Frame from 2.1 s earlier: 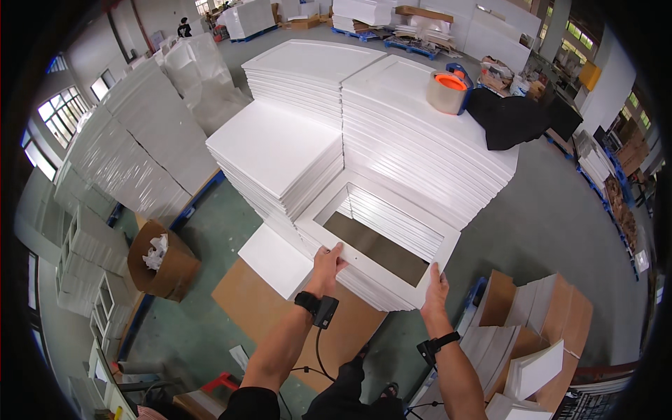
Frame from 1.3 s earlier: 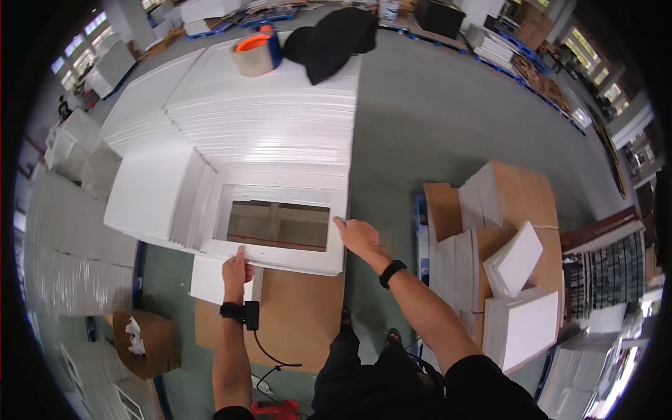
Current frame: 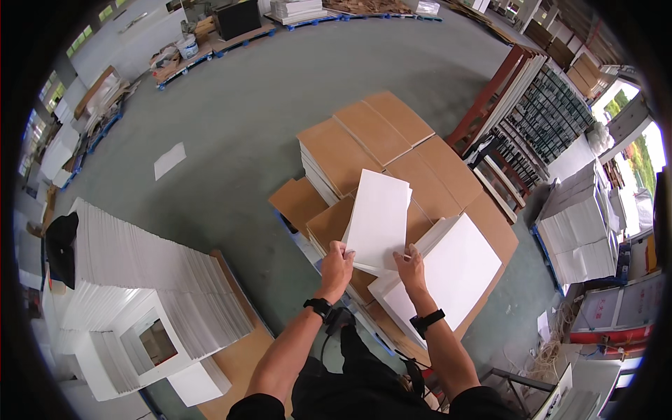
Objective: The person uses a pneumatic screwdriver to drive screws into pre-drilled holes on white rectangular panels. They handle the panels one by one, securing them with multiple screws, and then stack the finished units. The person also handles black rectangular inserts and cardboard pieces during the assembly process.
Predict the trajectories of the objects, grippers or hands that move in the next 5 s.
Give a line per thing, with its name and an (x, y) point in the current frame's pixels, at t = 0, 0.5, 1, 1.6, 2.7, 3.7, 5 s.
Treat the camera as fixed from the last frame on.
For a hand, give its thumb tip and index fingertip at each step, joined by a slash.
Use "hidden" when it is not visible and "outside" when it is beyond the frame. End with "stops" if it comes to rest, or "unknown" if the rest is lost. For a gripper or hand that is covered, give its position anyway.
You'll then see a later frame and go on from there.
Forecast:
small white foam sheet: (378, 220) (215, 323) (138, 362) (136, 354) (120, 373) (120, 373) hidden
large white foam sheet: (446, 275) (446, 275) (446, 275) (446, 275) (445, 288) (451, 290) (154, 359)
left hand: (354, 252)/(343, 246) (235, 332)/(241, 326) (159, 367)/(161, 367) (153, 348)/(140, 344) (387, 308)/(382, 289) (400, 302)/(395, 281) (169, 382)/(169, 380)
right hand: (395, 252)/(402, 249) (305, 308)/(299, 295) (169, 316)/(178, 314) (186, 315)/(189, 298) (442, 331)/(457, 321) (446, 328)/(447, 322) (194, 327)/(206, 329)

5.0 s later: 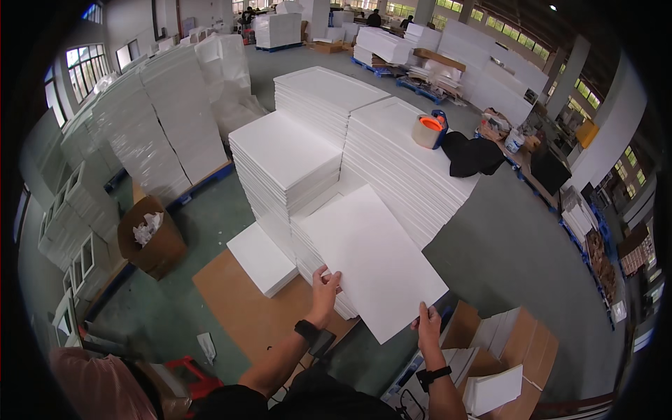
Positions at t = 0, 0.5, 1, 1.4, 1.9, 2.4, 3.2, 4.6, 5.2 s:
large white foam sheet: (372, 260) (351, 224) (359, 222) (372, 211) (383, 205) (393, 208) (349, 229) hidden hidden
left hand: (338, 273)/(327, 266) (325, 255)/(305, 245) (342, 215)/(341, 201) (345, 207)/(341, 194) (344, 207)/(338, 193) (343, 207)/(338, 191) (324, 243)/(302, 249) outside outside
right hand: (422, 303)/(420, 313) (408, 265)/(408, 276) (406, 267)/(406, 279) (404, 266)/(406, 281) (412, 261)/(411, 276) (411, 261)/(409, 274) (418, 257)/(419, 269) (263, 354)/(268, 350) (216, 413)/(219, 408)

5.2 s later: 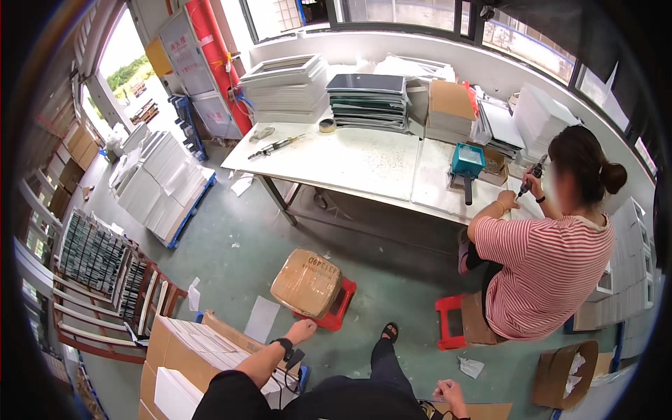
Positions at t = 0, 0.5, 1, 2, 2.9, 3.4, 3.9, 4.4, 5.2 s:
white rectangular door frame: (280, 68) (280, 68) (280, 68) (299, 96) (357, 171) (354, 144) stops
black rectangular insert: (366, 83) (366, 83) (366, 83) (366, 83) (366, 83) (366, 83) (369, 84) (376, 75) (377, 74)
left hand: (318, 326)/(316, 327) (317, 199)/(312, 206) (288, 80)/(283, 73) (300, 120)/(310, 102) (364, 193)/(373, 181) (349, 113)/(346, 101) (340, 98)/(334, 92) (345, 99)/(341, 92) (368, 87)/(373, 77)
right hand: (441, 382)/(440, 386) (451, 314)/(451, 318) (414, 209)/(416, 212) (371, 124)/(369, 130) (401, 183)/(407, 188) (415, 113)/(416, 114) (405, 94)/(409, 96) (416, 72)/(416, 79) (412, 67)/(416, 74)

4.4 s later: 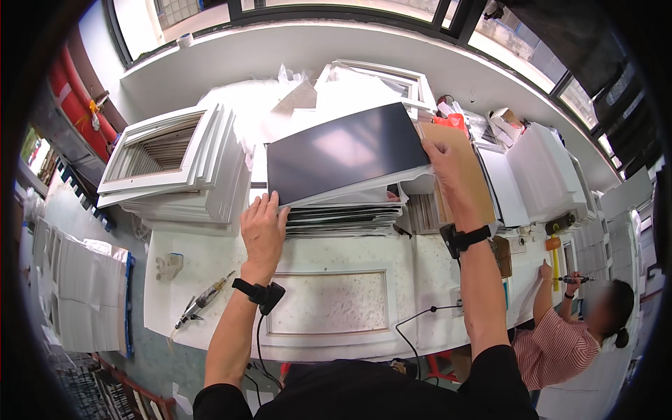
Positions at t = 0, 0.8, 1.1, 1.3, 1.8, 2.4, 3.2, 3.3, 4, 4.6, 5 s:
black rectangular insert: (344, 153) (345, 151) (343, 146) (340, 144) (327, 249) (337, 299) (331, 301) (331, 300) (328, 303) stops
white separator paper: (352, 186) (367, 179) (356, 175) (362, 168) (323, 158) stops
left hand: (284, 211)/(272, 195) (328, 182)/(337, 159) (319, 174)/(334, 152) (313, 168)/(331, 147) (328, 306)/(346, 291) (259, 335)/(252, 321) (264, 329)/(258, 315) (264, 329)/(258, 316) (295, 324)/(287, 298) (316, 324)/(314, 283) (296, 337)/(296, 288)
right hand: (421, 141)/(417, 150) (416, 131)/(419, 143) (428, 116)/(427, 129) (426, 115)/(426, 127) (424, 226)/(413, 224) (393, 287)/(388, 283) (384, 290)/(380, 287) (384, 290)/(380, 287) (378, 297)/(387, 290) (369, 319)/(380, 278) (369, 326)/(379, 287)

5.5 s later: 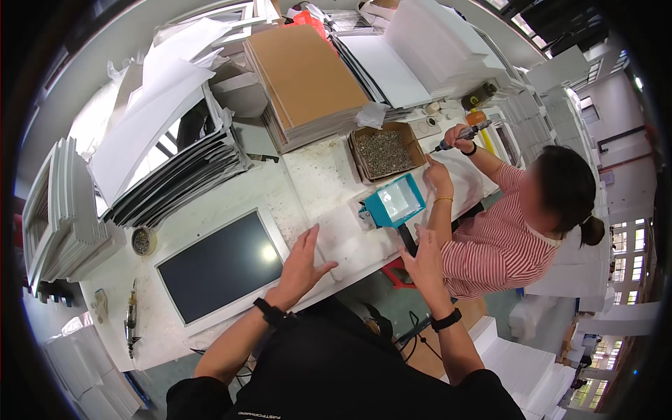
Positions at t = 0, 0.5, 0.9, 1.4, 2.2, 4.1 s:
white rectangular door frame: (220, 268) (220, 268) (220, 268) (230, 268) (227, 270) (235, 269)
teal glue roller: (394, 203) (403, 200) (326, 210) (289, 212) (218, 239) (183, 281)
left hand: (332, 266)/(313, 226) (370, 230)/(356, 199) (304, 276)/(299, 259) (180, 310)/(163, 304) (182, 304)/(167, 299) (174, 308)/(157, 302)
right hand: (402, 246)/(415, 230) (405, 227)/(411, 222) (346, 227)/(348, 218) (313, 217)/(314, 209) (242, 244)/(240, 235) (203, 288)/(201, 279)

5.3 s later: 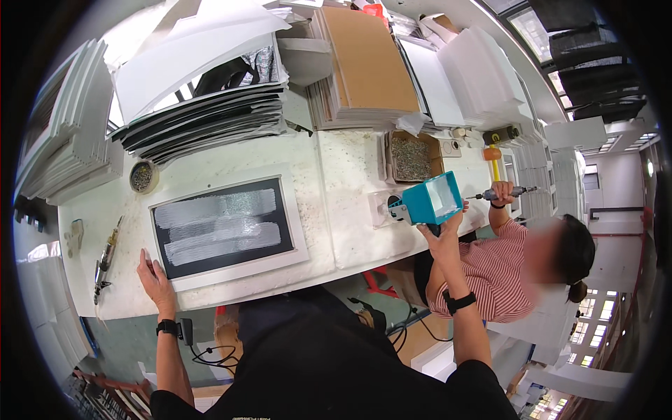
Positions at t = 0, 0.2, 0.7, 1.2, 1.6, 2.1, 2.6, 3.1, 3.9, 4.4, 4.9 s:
teal glue roller: (430, 201) (426, 202) (414, 207) (412, 210) (404, 207) (404, 207) (404, 207) (404, 207) (404, 207) hidden hidden
brown and white backing board: (370, 60) (370, 60) (370, 60) (370, 60) (370, 60) (370, 60) (370, 52) (365, 39) outside (247, 134) (169, 325)
left hand: (153, 262)/(143, 249) (153, 262)/(142, 249) (152, 263)/(142, 250) (153, 264)/(142, 252) (183, 251)/(161, 224) (366, 128)/(353, 98) (367, 131)/(352, 98) (366, 132)/(351, 98) (262, 270)/(271, 251) (210, 285)/(218, 270) (114, 349)/(119, 318)
right hand: (421, 223)/(433, 214) (416, 225)/(423, 223) (406, 231)/(418, 233) (401, 230)/(411, 234) (437, 236)/(447, 226) (407, 105)/(414, 109) (417, 93)/(426, 100) (420, 67)/(417, 71) (420, 42)/(421, 44) unknown

